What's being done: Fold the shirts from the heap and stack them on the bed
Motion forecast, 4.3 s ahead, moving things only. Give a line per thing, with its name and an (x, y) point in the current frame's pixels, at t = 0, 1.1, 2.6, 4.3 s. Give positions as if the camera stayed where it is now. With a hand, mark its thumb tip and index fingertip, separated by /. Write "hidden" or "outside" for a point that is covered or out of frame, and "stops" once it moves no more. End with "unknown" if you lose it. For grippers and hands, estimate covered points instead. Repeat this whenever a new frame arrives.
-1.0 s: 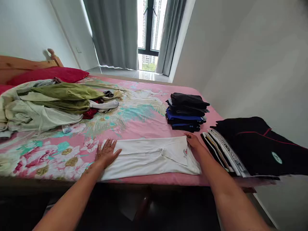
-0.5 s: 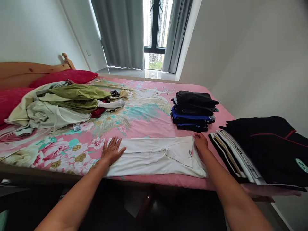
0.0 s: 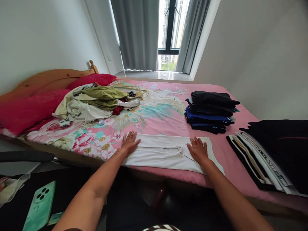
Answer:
left hand: (138, 139)/(135, 132) (123, 149)/(121, 146) (129, 142)/(125, 147) unknown
right hand: (189, 144)/(191, 139) (189, 145)/(192, 140) (231, 160)/(229, 157) (237, 158)/(233, 155)

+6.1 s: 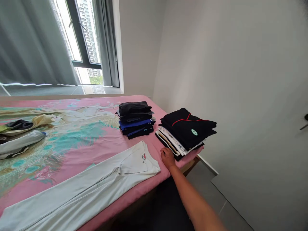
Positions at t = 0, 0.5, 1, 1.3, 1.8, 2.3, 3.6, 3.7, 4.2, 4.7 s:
white T-shirt: hidden hidden hidden (113, 187) (114, 186) (116, 180) (131, 170) (130, 170) (127, 172) (127, 172)
right hand: (163, 152)/(160, 152) (164, 157)/(161, 156) (164, 158)/(163, 157) (165, 158)/(163, 157) (165, 158)/(163, 157) (164, 155)/(162, 155) (158, 152)/(156, 151) (151, 153)/(150, 154) (142, 159)/(144, 158) (139, 157)/(142, 156)

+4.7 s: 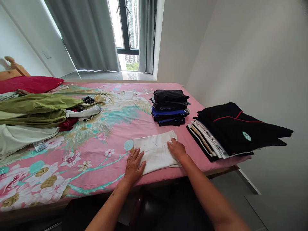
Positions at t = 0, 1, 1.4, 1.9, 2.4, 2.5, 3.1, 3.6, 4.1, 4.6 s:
white T-shirt: (156, 152) (160, 151) (161, 151) (157, 154) (159, 153) (160, 152) (158, 153) (156, 155) (135, 125) (129, 138)
left hand: (144, 162)/(144, 152) (149, 166)/(149, 154) (153, 173)/(154, 157) (143, 172)/(137, 161) (143, 170)/(140, 160) (142, 168)/(142, 157) (141, 172)/(136, 166) (143, 172)/(143, 172) (118, 123)/(114, 124) (117, 157)/(120, 154)
right hand: (169, 143)/(171, 142) (175, 140)/(177, 140) (143, 154)/(138, 151) (142, 145)/(137, 140) (138, 145)/(135, 140) (142, 154)/(139, 147) (168, 147)/(164, 144) (143, 145)/(139, 145) (143, 106)/(142, 105) (150, 143)/(145, 142)

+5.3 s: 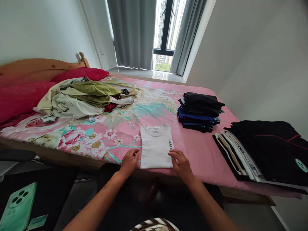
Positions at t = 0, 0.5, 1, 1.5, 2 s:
left hand: (139, 153)/(140, 151) (144, 131)/(143, 130) (150, 144)/(150, 136) (148, 156)/(145, 145) (149, 158)/(146, 148)
right hand: (173, 158)/(167, 155) (138, 175)/(139, 158) (156, 144)/(156, 137) (175, 154)/(178, 148) (172, 145)/(173, 147)

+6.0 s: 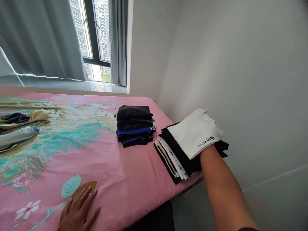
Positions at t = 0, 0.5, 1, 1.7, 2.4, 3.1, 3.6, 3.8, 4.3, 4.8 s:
left hand: (96, 208)/(97, 190) (97, 208)/(98, 188) (97, 208)/(98, 188) (96, 207)/(98, 188) (97, 208)/(98, 188) (98, 207)/(98, 189) (96, 209)/(97, 192) (97, 208)/(97, 191) (80, 225)/(68, 206) outside/(73, 216)

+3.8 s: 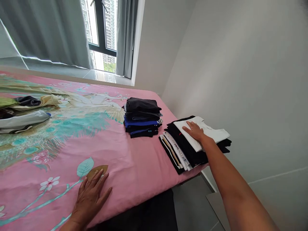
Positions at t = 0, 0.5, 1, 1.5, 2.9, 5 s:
olive green shirt: hidden outside outside outside outside (49, 198)
left hand: (108, 188)/(107, 174) (95, 199)/(84, 183) (91, 208)/(88, 192) outside outside outside
right hand: (183, 126)/(186, 121) (95, 179)/(96, 169) unknown

